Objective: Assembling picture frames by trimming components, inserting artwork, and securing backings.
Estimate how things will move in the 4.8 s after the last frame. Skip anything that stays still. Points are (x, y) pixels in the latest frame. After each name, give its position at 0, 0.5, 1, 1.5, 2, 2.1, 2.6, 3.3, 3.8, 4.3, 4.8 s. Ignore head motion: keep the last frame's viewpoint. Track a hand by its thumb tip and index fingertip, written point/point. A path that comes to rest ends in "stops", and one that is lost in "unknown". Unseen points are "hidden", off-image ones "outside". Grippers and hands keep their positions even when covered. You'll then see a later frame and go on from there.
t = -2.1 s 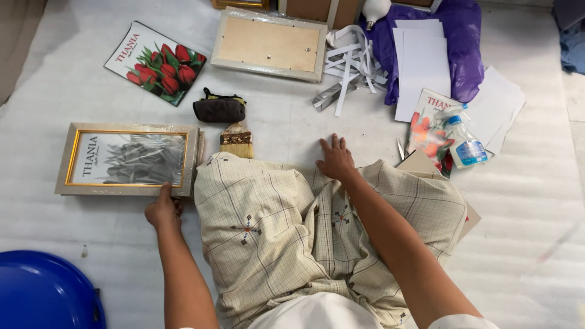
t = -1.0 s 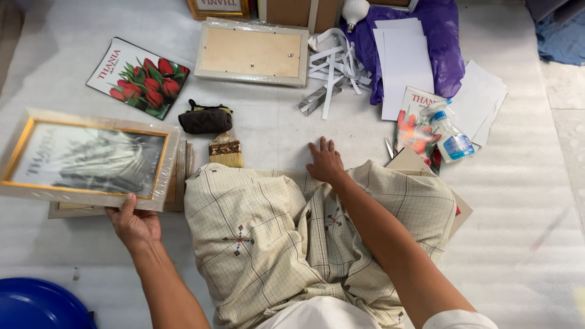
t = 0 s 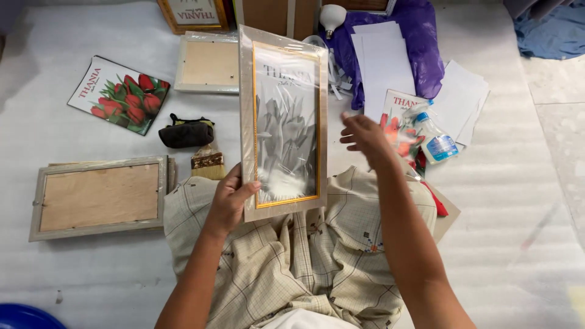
silver picture frame with gold trim and wooden backing: (284, 124) (321, 111) (349, 110) (338, 121) (316, 134) (314, 135) (308, 141) (307, 146) (296, 142) stops
left hand: (257, 188)/(257, 165) (305, 189)/(304, 167) (302, 188)/(307, 165) (272, 173)/(289, 158) (265, 170)/(281, 160) (265, 171)/(282, 161) (260, 184)/(276, 165) (273, 158)/(239, 147) (252, 145)/(233, 146) (254, 153)/(240, 153) (266, 156)/(247, 145)
right hand: (345, 114)/(348, 124) (331, 114)/(341, 122) (363, 103)/(338, 113) (397, 100)/(369, 104) (379, 121)/(374, 124) (366, 125)/(364, 128) (355, 132)/(356, 127) (354, 137)/(356, 135) (343, 139)/(349, 131) (338, 148)/(349, 145) (334, 154)/(352, 139)

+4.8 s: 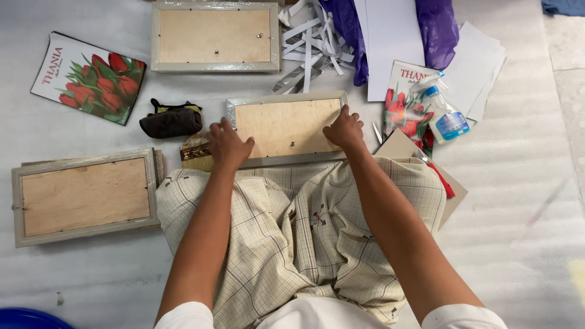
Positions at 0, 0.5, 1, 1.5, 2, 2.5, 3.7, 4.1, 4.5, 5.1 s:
silver picture frame with gold trim and wooden backing: (289, 128) (301, 131) (301, 131) (301, 131) (301, 131) (301, 131) (296, 135) (292, 133) (291, 136) (293, 130)
wide paintbrush with green-tipped handle: (195, 150) (195, 150) (195, 150) (195, 150) (202, 152) (176, 116) (349, 123) (347, 112) (342, 111) (297, 157)
dark folded cloth with yellow lining: (171, 122) (171, 122) (171, 122) (171, 122) (171, 122) (191, 107) (185, 118) stops
left hand: (252, 138)/(230, 125) (352, 195)/(331, 206) (339, 179)/(331, 175) (227, 143)/(202, 142) (220, 150)/(189, 131) (191, 145)/(167, 105) (252, 130)/(231, 124) (257, 133)/(235, 124) (258, 133)/(236, 123) (299, 170)/(292, 131)
right hand: (327, 130)/(346, 111) (399, 110)/(402, 108) (420, 167)/(419, 156) (427, 127)/(434, 125) (313, 162)/(313, 145) (310, 149)/(318, 134) (351, 132)/(356, 127) (354, 117)/(352, 108) (348, 114)/(348, 107) (302, 140)/(307, 140)

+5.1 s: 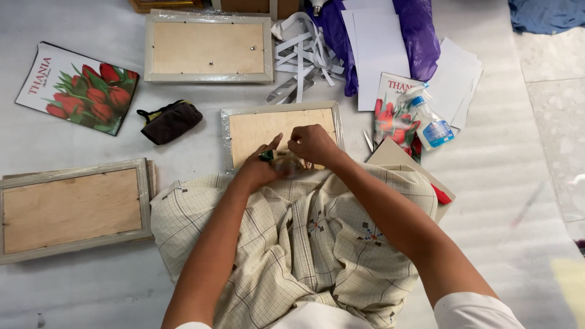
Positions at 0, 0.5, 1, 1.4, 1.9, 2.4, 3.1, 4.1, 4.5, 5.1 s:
silver picture frame with gold trim and wooden backing: (282, 134) (279, 137) (284, 132) (287, 138) (289, 136) (291, 135) (287, 138) (290, 139) stops
wide paintbrush with green-tipped handle: (288, 161) (293, 150) (247, 140) (237, 106) (246, 128) (326, 105) (222, 137) (295, 146) (299, 144) (316, 138)
left hand: (288, 173)/(280, 135) (291, 147)/(289, 140) (242, 146)/(244, 134) (235, 114)/(239, 107) (243, 125)/(240, 128) (323, 101)/(318, 96) (220, 130)/(217, 127) (299, 148)/(294, 146) (298, 150)/(296, 130) (242, 148)/(231, 143)
right hand: (291, 144)/(295, 144) (321, 138)/(316, 130) (315, 149)/(314, 136) (317, 152)/(317, 141) (314, 155)/(316, 148) (306, 166)/(317, 147) (304, 167)/(316, 148) (297, 164)/(289, 126) (304, 154)/(314, 151) (312, 143)/(326, 144)

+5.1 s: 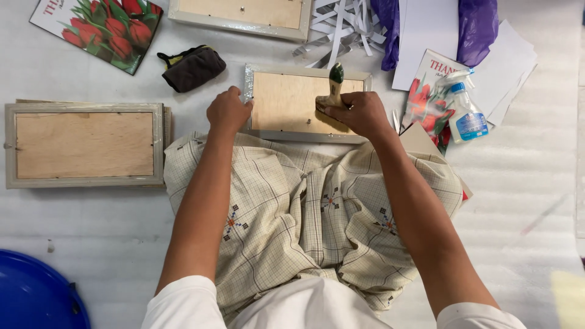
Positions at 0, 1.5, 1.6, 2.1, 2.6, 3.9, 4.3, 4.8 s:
silver picture frame with gold trim and wooden backing: (307, 104) (312, 108) (312, 107) (309, 109) (314, 114) (311, 107) (314, 107) (317, 112)
wide paintbrush with green-tipped handle: (334, 106) (350, 93) (370, 74) (360, 83) (289, 71) (408, 70) (362, 109) (270, 124)
left hand: (250, 102)/(239, 95) (257, 107)/(241, 100) (257, 107)/(241, 100) (257, 114)/(241, 101) (256, 119)/(243, 100) (255, 114)/(245, 103) (257, 105)/(244, 100) (256, 92)/(247, 92)
right hand: (328, 111)/(342, 115) (353, 104)/(355, 104) (367, 87)/(374, 89) (355, 90)/(362, 95) (290, 83)/(301, 85) (404, 75)/(410, 88) (355, 115)/(364, 118) (265, 125)/(276, 131)

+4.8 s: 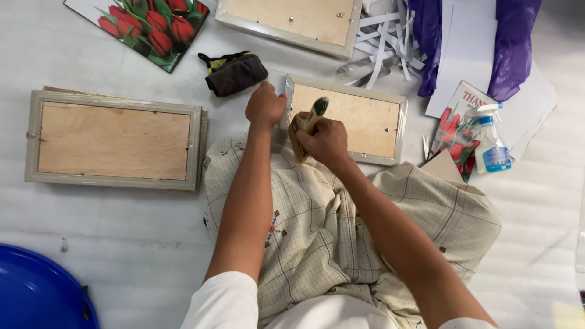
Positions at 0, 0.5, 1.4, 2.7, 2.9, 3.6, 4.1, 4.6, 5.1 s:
wide paintbrush with green-tipped handle: (303, 131) (352, 98) (432, 133) (436, 127) stops
left hand: (284, 94)/(273, 92) (294, 108)/(282, 103) (288, 103)/(272, 101) (285, 107)/(271, 106) (285, 107)/(272, 107) (283, 108)/(273, 108) (283, 108)/(273, 108) (283, 106)/(281, 93) (289, 105)/(287, 93)
right hand: (299, 132)/(308, 139) (344, 104)/(350, 88) (423, 130)/(432, 116) (391, 123)/(400, 132) (390, 123)/(398, 131) (390, 126)/(397, 132) (392, 126)/(398, 132) (381, 128)/(384, 122) (383, 128)/(382, 124)

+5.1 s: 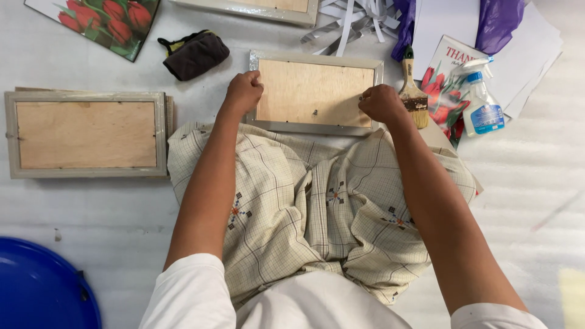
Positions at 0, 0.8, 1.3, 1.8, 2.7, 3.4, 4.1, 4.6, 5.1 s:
right hand: (363, 105)/(363, 100) (367, 104)/(364, 104) (368, 105)/(364, 104) (374, 101)/(369, 104) (378, 98)/(377, 98) (378, 100)/(375, 97) (377, 99)/(376, 97) (376, 100)/(373, 97) (369, 101)/(369, 100)

